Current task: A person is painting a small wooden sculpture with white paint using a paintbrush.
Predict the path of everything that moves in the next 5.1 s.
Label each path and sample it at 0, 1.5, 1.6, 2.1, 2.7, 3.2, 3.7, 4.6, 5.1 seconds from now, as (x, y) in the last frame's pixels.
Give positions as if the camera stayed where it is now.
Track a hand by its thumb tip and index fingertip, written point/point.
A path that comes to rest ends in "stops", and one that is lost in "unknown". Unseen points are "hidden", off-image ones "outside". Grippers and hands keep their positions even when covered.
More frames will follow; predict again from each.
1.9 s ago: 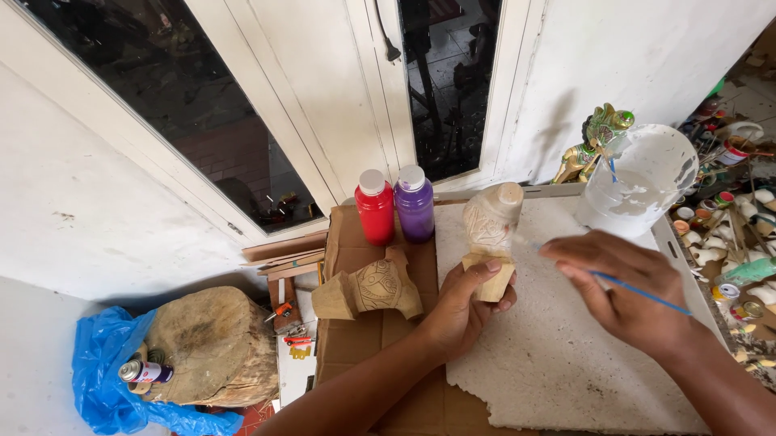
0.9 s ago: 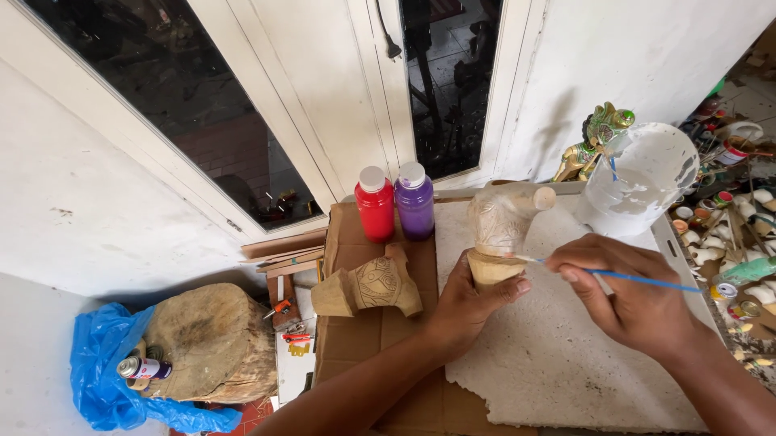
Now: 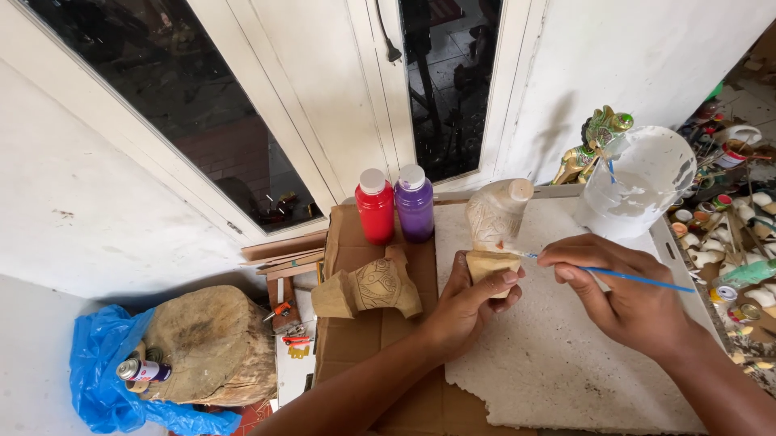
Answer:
thin blue paintbrush: (599, 270) (721, 216) (743, 168) (713, 160) (701, 172) (719, 182) (709, 217) (585, 281) (595, 272)
left hand: (511, 275)/(497, 259) (507, 275)/(515, 266) (511, 277)/(503, 260) (515, 292)/(492, 257) (505, 284)/(494, 257) (508, 280)/(495, 257) (519, 286)/(501, 256) (521, 285)/(483, 266) (517, 279)/(485, 263)
right hand: (565, 272)/(546, 260) (701, 196)/(663, 230) (746, 172)/(728, 177) (680, 166)/(684, 180) (771, 167)/(738, 162) (742, 169)/(720, 179) (774, 237)/(731, 263) (583, 284)/(565, 274) (593, 275)/(573, 263)

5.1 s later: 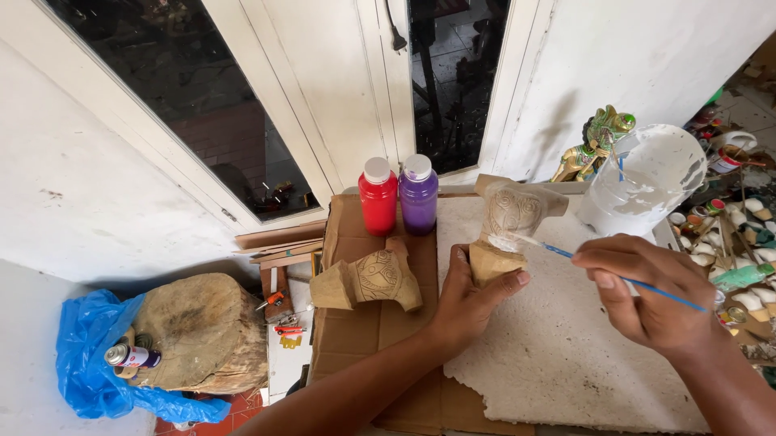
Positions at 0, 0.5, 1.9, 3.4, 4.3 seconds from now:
carved wooden sculpture, partly painted white: (507, 230) (506, 229) (515, 231) (529, 239) (511, 225)
thin blue paintbrush: (604, 269) (624, 272) (598, 276) (617, 284) (602, 264)
left hand: (521, 274)/(488, 258) (518, 272)/(491, 258) (525, 278)/(486, 251) (530, 285)/(492, 256) (508, 266)/(482, 252)
right hand: (602, 272)/(581, 260) (611, 269)/(594, 262) (591, 281)/(571, 267) (605, 283)/(587, 276) (595, 268)/(575, 254)

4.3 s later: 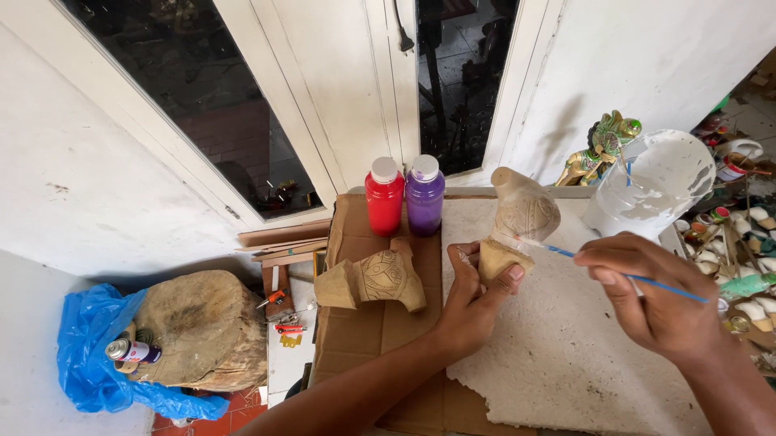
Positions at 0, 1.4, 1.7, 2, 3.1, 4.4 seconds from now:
thin blue paintbrush: (610, 269) (632, 262) (621, 263) (638, 257) (646, 249) (629, 289)
left hand: (514, 269)/(488, 254) (514, 261)/(489, 261) (524, 268)/(489, 259) (526, 272)/(489, 257) (526, 277)/(487, 251) (522, 283)/(487, 248)
right hand: (603, 273)/(583, 258) (631, 257)/(601, 250) (618, 261)/(593, 253) (640, 253)/(610, 243) (644, 244)/(619, 234) (615, 288)/(595, 275)

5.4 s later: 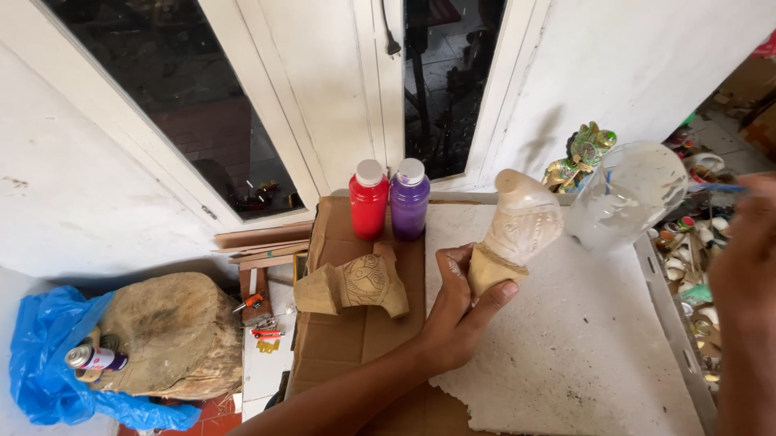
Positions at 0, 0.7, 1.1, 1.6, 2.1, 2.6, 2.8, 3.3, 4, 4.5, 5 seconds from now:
carved wooden sculpture, partly painted white: (515, 235) (507, 230) (494, 231) (502, 233) (505, 230) (522, 234) (518, 233) (520, 236) (515, 231) (520, 234) (523, 239)
thin blue paintbrush: (725, 188) (715, 188) (713, 196) (726, 202) (673, 245) (616, 293) (624, 292) (615, 288) (622, 286) (599, 287) (612, 296)
left hand: (508, 286)/(481, 261) (479, 263)/(476, 262) (507, 280)/(510, 266) (515, 294)/(503, 262) (514, 292)/(471, 254) (514, 291)/(479, 254) (509, 289)/(475, 250) (510, 291)/(477, 246) (508, 286)/(475, 251) (509, 291)/(475, 251) (503, 290)/(479, 245)
right hand: (749, 189)/(724, 186) (689, 182)/(687, 198) (714, 188)/(701, 188) (716, 189)/(696, 198) unknown

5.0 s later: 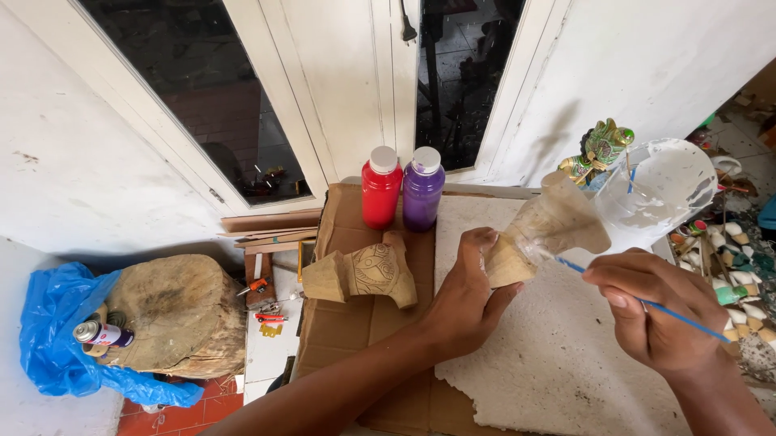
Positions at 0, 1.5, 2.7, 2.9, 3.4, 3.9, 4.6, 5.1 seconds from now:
carved wooden sculpture, partly painted white: (538, 231) (539, 225) (530, 221) (528, 219) (530, 221) (528, 220) stops
thin blue paintbrush: (630, 293) (632, 289) (640, 274) (640, 279) (641, 268) (645, 273) (638, 281) (645, 263)
right hand: (611, 290)/(593, 275) (621, 289)/(597, 275) (630, 272)/(607, 257) (624, 273)/(601, 261) (634, 269)/(609, 253) (631, 268)/(608, 255) (630, 270)/(605, 261) (635, 262)/(610, 251)

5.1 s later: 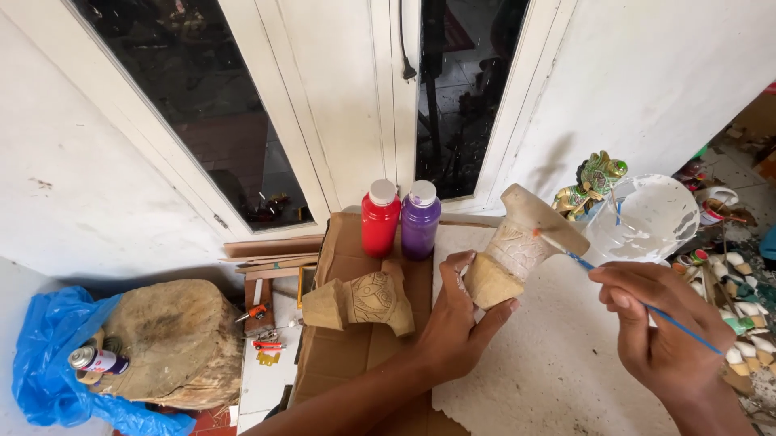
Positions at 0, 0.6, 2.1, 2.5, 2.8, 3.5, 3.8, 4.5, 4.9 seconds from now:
thin blue paintbrush: (629, 293) (614, 301) (615, 310) (613, 304) (621, 297) (610, 306) (599, 315) (595, 319) (606, 316)
left hand: (508, 305)/(473, 262) (504, 300)/(469, 257) (504, 299)/(467, 256) (509, 306)/(473, 260) (510, 308)/(473, 261) (509, 306)/(481, 259) (506, 305)/(492, 262) (501, 308)/(501, 269) (503, 305)/(502, 267)
right hand: (620, 293)/(597, 281) (605, 295)/(584, 282) (598, 305)/(579, 293) (601, 302)/(581, 284) (610, 296)/(591, 281) (595, 303)/(580, 289) (591, 312)/(578, 297) (583, 314)/(569, 301) (596, 309)/(580, 298)

